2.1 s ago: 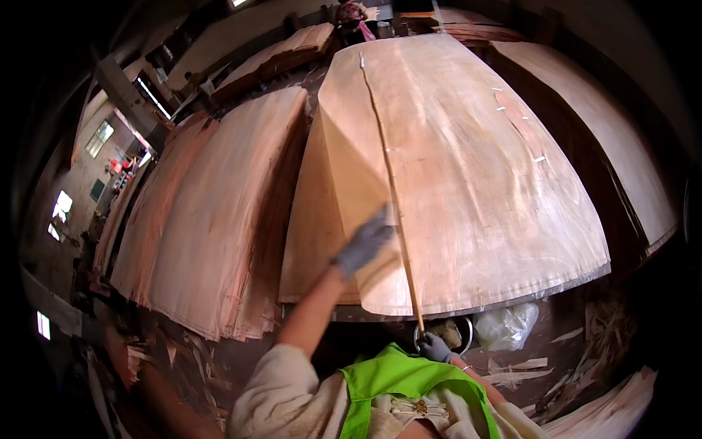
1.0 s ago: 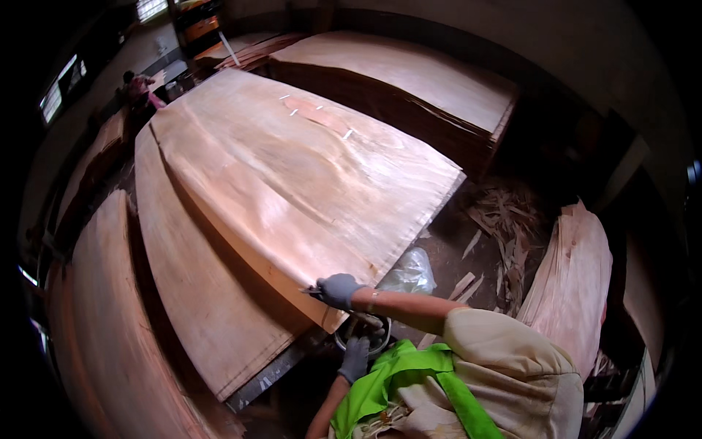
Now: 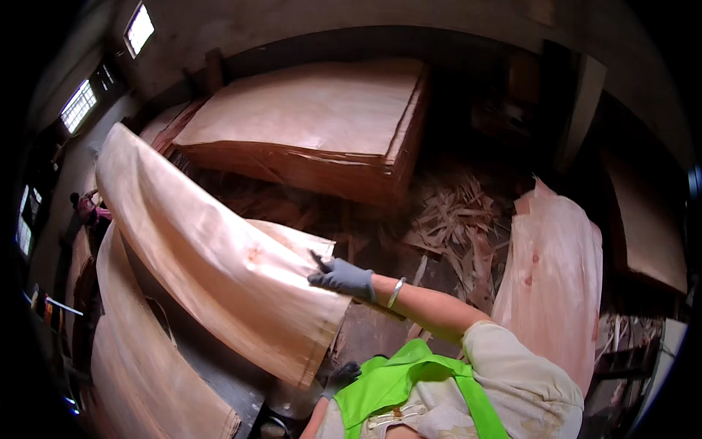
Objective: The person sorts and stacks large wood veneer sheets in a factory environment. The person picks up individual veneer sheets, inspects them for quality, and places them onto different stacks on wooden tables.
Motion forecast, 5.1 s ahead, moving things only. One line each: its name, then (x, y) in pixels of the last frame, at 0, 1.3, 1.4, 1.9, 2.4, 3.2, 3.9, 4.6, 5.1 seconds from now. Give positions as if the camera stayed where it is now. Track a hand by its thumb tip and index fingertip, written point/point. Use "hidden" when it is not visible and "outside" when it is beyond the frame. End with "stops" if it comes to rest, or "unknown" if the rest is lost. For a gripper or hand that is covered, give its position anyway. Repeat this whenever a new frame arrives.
large veneer sheet with taped patch: (219, 258) (323, 87) (327, 76) (347, 60) (349, 64) (343, 86) (339, 84) (340, 87) (334, 92)
small dark knife: (319, 261) (401, 59) (402, 53) (402, 52) (407, 58) (414, 73) (414, 70) (419, 73) (406, 74)
left hand: (357, 378)/(361, 374) (317, 220)/(312, 219) (315, 197)/(310, 196) (340, 133)/(329, 141) (365, 136)/(357, 148) (397, 150)/(393, 159) (390, 150)/(386, 159) (402, 158)/(396, 166) (386, 169)/(383, 178)
right hand: (307, 279)/(315, 285) (399, 66)/(399, 71) (400, 59)/(400, 62) (401, 56)/(402, 60) (406, 61)/(403, 62) (414, 74)/(416, 74) (413, 72)/(412, 71) (418, 74)/(418, 75) (406, 75)/(407, 75)

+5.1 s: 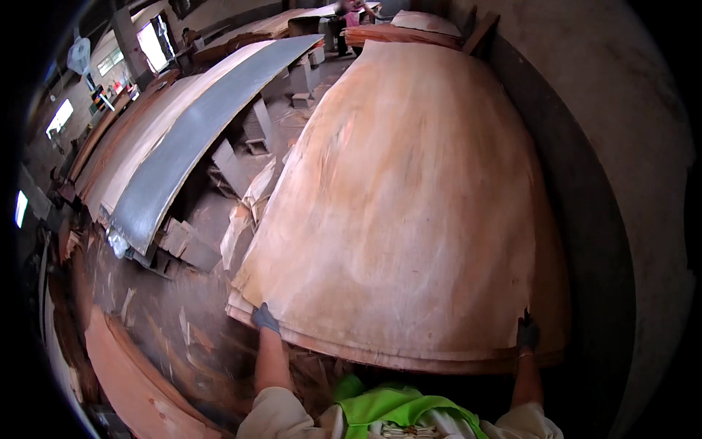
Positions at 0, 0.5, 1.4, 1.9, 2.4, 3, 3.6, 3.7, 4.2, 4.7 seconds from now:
large veneer sheet with taped patch: (406, 187) (391, 230) (405, 270) (404, 265) (428, 204) (444, 223) (461, 238) (464, 240) (459, 239) (409, 239)
long bamboo stick: hidden hidden (501, 373) (504, 371) (513, 370) (596, 333) (502, 267) stops
small dark knife: (526, 317) (523, 329) (516, 347) (517, 356) hidden hidden (515, 350) (515, 347) (517, 347) hidden
left hand: (262, 301)/(259, 297) (256, 299)/(257, 301) (238, 300)/(245, 300) (273, 312)/(260, 315) (406, 361)/(413, 341) (417, 363)/(423, 340) (425, 360)/(439, 343) (425, 358)/(440, 342) (445, 359)/(457, 341) (376, 338)/(367, 321)
right hand: (520, 318)/(525, 319) (509, 347)/(515, 342) (512, 350)/(517, 349) (512, 355)/(518, 351) (500, 382)/(508, 379) (552, 437)/(555, 433) (529, 355)/(529, 349) (531, 351)/(531, 346) (541, 342)/(543, 351) (488, 384)/(489, 381)

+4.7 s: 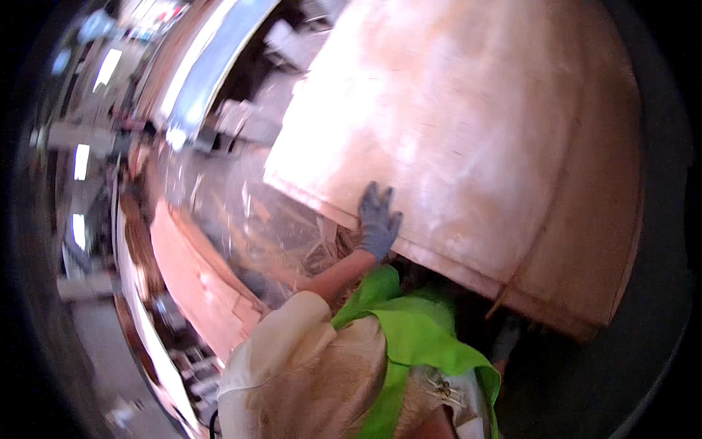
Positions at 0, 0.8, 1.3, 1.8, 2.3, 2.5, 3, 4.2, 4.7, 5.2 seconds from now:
large veneer sheet with taped patch: (461, 110) (455, 66) (441, 59) stops
long bamboo stick: (565, 170) (564, 68) (482, 26) (469, 22) (464, 42) (469, 45) (463, 43) (468, 42) (453, 40) (480, 21)
small dark knife: hidden hidden (460, 232) (448, 198) hidden hidden hidden hidden (422, 211) (436, 238)
long torn veneer strip: hidden hidden hidden hidden hidden hidden outside (317, 35) hidden hidden
left hand: (394, 218)/(385, 196) (354, 185)/(342, 165) (337, 157)/(331, 141) (356, 93)/(353, 81) (381, 47)/(374, 40) (354, 31)/(347, 23) (257, 129)/(250, 133) (295, 77)/(285, 70) (245, 220)/(235, 221) (247, 276)/(241, 278)
right hand: (514, 315)/(518, 312) (517, 274)/(511, 278) (475, 202)/(465, 212) (460, 172)/(453, 184) (408, 220)/(410, 224) (407, 222)/(410, 227) (409, 219)/(411, 225) (410, 225)/(413, 233) (416, 202)/(415, 209) (427, 224)/(422, 233)

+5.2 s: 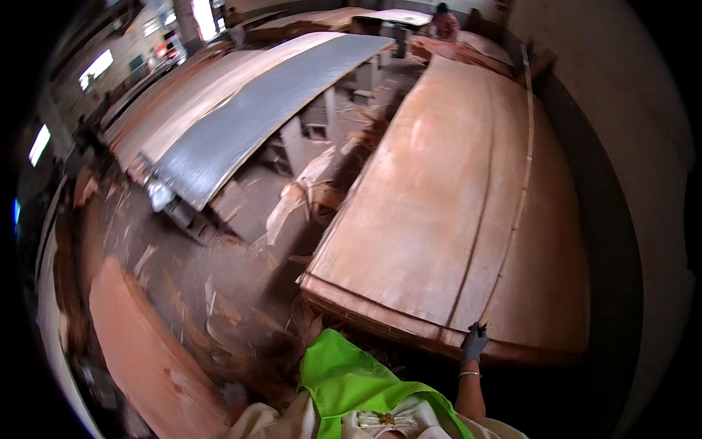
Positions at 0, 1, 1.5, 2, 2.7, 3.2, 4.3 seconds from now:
long bamboo stick: (525, 187) (298, 113) (178, 120) (142, 150) (149, 135) (158, 121) hidden
small dark knife: (480, 329) (240, 216) (177, 174) (175, 166) (173, 157) (162, 143) (148, 139)
large tan veneer sheet: (225, 88) (225, 88) (225, 88) (225, 88) (211, 126) (209, 123) (207, 116)
left hand: (242, 378)/(231, 379) (178, 317)/(179, 316) (144, 218)/(146, 215) (122, 212)/(126, 209) (108, 196)/(110, 199) (124, 171)/(127, 172) (143, 167)/(145, 170)
right hand: (473, 321)/(468, 329) (291, 196)/(293, 200) (172, 177)/(172, 180) (148, 182)/(147, 184) (169, 157)/(172, 159) (160, 145)/(161, 147) (146, 140)/(148, 141)

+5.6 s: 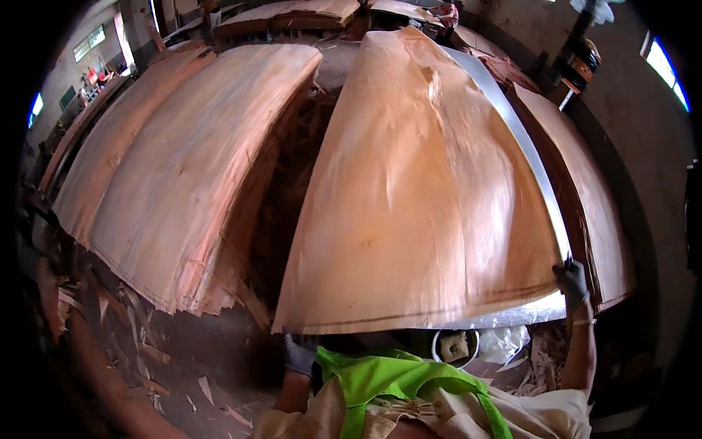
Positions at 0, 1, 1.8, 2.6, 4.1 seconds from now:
long bamboo stick: hidden hidden (524, 291) (562, 223) (494, 217)
small dark knife: (568, 263) (539, 252) (530, 303) (562, 319) hidden
large tan veneer sheet: (411, 192) (429, 165) (443, 160) (507, 192) (519, 219)
left hand: (285, 328)/(299, 320) (314, 257)/(312, 255) (362, 256)/(358, 246) (390, 271)/(382, 269) (408, 289)/(399, 275)
right hand: (557, 269)/(561, 275) (527, 254)/(529, 261) (520, 305)/(521, 310) (555, 322)/(554, 326) (500, 406)/(498, 405)

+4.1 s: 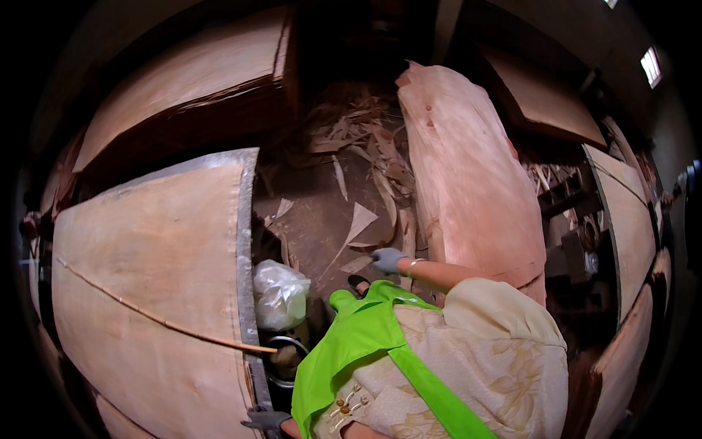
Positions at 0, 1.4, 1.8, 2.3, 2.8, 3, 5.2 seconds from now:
small dark knife: hidden (460, 218) (466, 215) (470, 205) (515, 127) (477, 69) hidden
pink veneer piece with knots: (477, 181) (477, 181) (456, 165) (464, 152) (456, 103) (410, 78) (112, 131)
left hand: (247, 413)/(240, 416) (376, 125)/(377, 123) (394, 133)/(395, 136) (431, 110)/(430, 113) (394, 50)/(400, 55) (350, 23)/(348, 32) (105, 131)/(107, 136)
right hand: (372, 266)/(372, 262) (463, 210)/(455, 208) (478, 213)/(470, 210) (491, 203)/(483, 202) (532, 127)/(528, 129) (484, 65)/(483, 67) unknown

